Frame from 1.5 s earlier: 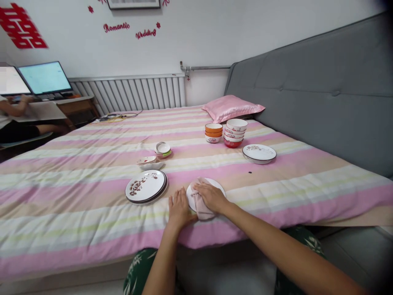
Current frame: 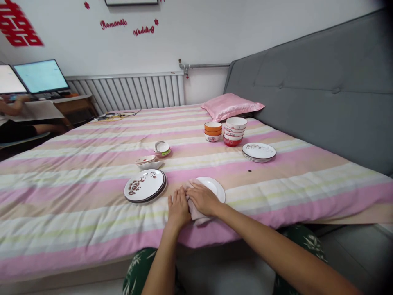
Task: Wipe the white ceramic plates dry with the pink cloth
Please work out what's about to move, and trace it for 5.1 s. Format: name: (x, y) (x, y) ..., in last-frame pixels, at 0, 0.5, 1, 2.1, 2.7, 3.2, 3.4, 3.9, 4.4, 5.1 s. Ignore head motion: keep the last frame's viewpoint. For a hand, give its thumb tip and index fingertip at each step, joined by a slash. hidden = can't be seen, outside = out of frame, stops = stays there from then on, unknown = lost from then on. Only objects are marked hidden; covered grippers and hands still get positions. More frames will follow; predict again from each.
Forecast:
pink cloth: (195, 206) (194, 193) (203, 191) (211, 212) (195, 209) (192, 195) (191, 190) (191, 197) (196, 200) (211, 196)
left hand: (188, 213)/(183, 188) (199, 215)/(183, 187) unknown
right hand: (190, 197)/(184, 194) (194, 181)/(190, 181) (206, 180)/(200, 177) (217, 207)/(209, 196) (191, 199)/(186, 194) (190, 183)/(191, 182) (193, 179)/(194, 180) (186, 198)/(182, 188) (196, 210)/(190, 203) (213, 191)/(210, 183)

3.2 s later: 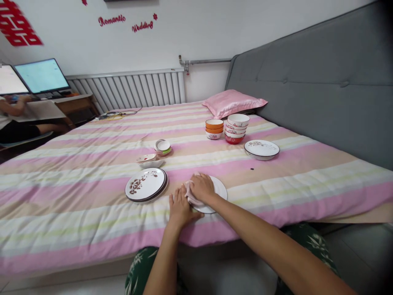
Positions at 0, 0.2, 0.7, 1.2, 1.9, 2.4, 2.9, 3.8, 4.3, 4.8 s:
white ceramic plate with dark rim: (208, 194) (208, 194) (208, 194) (208, 194) (208, 194) (208, 194) (208, 193) (210, 197) (214, 185) (214, 182)
pink cloth: (193, 194) (192, 188) (192, 196) (197, 199) (212, 195) (210, 191) (212, 191) (213, 192) (222, 185) (223, 183)
right hand: (191, 181)/(192, 180) (194, 178)/(195, 179) (187, 197)/(183, 187) (197, 209)/(191, 202) (214, 190)/(211, 182) (212, 184)/(210, 177) (214, 184)/(210, 176) (214, 186)/(210, 177) (220, 181)/(226, 161) (220, 181)/(222, 162)

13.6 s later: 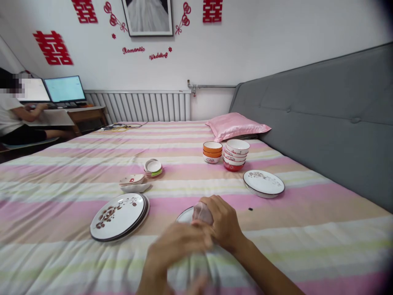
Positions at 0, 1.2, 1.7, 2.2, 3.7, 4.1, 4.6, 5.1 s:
white ceramic plate with dark rim: (189, 220) (197, 222) (196, 224) (195, 237) (205, 221) (201, 231) (198, 240) (210, 222)
pink cloth: (202, 215) (207, 218) (210, 227) (203, 242) (220, 229) (212, 235) (201, 251) (223, 222)
left hand: (193, 246)/(194, 223) (199, 233)/(194, 218) (198, 237)/(197, 217) (200, 249)/(203, 235) (205, 241)/(203, 229) (201, 249)/(203, 240) (199, 250)/(196, 258) (214, 247)/(209, 244)
right hand: (193, 222)/(200, 205) (202, 213)/(207, 198) (210, 214)/(213, 203) (204, 218)/(200, 218) (232, 199)/(230, 210) (216, 206)/(216, 214) (193, 230)/(195, 230) (226, 194)/(229, 206)

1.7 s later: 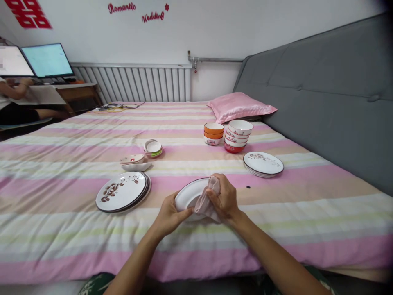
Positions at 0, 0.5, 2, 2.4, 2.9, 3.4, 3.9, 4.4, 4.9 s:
white ceramic plate with dark rim: (195, 197) (194, 208) (204, 196) (200, 203) (197, 211) (208, 196) (205, 195) (197, 206) (195, 204)
pink cloth: (208, 200) (202, 212) (218, 202) (210, 206) (199, 219) (221, 196) (219, 200) (208, 208) (206, 207)
left hand: (196, 208)/(196, 191) (198, 218)/(201, 207) (203, 212)/(201, 202) (200, 218)/(201, 211) (197, 219)/(194, 226) (211, 217)/(206, 215) (197, 202)/(197, 200) (196, 209)/(194, 210) (195, 203)/(193, 200)
right hand: (209, 188)/(211, 179) (202, 192)/(199, 192) (231, 175)/(228, 186) (215, 181)/(214, 189) (192, 202)/(194, 202) (225, 171)/(228, 182) (228, 170)/(227, 182) (212, 187)/(210, 194) (210, 182)/(209, 189)

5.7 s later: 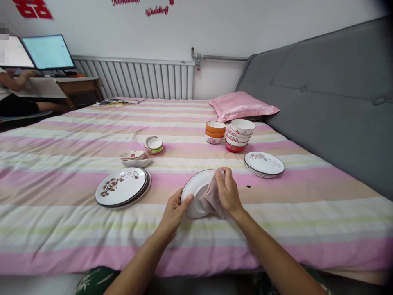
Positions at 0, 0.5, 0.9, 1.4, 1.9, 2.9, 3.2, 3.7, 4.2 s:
white ceramic plate with dark rim: (200, 193) (199, 201) (198, 206) (196, 202) (200, 201) (200, 205) (205, 200) (204, 196) (195, 196)
pink cloth: (213, 196) (220, 184) (206, 193) (205, 188) (217, 192) (209, 201) (216, 195) (219, 186) (213, 190)
left hand: (193, 194)/(196, 186) (190, 195)/(192, 195) (197, 201)/(200, 192) (189, 191)/(192, 189) (191, 194)/(196, 194) (201, 202)/(203, 205) (212, 213)/(205, 194) (206, 207)/(202, 197) (191, 202)/(187, 187)
right hand: (218, 173)/(218, 171) (227, 164)/(218, 166) (208, 185)/(200, 171) (207, 183)/(204, 178) (227, 183)/(223, 194) (205, 187)/(206, 190) (219, 177)/(214, 184) (220, 175)/(216, 172) (213, 175)/(210, 176)

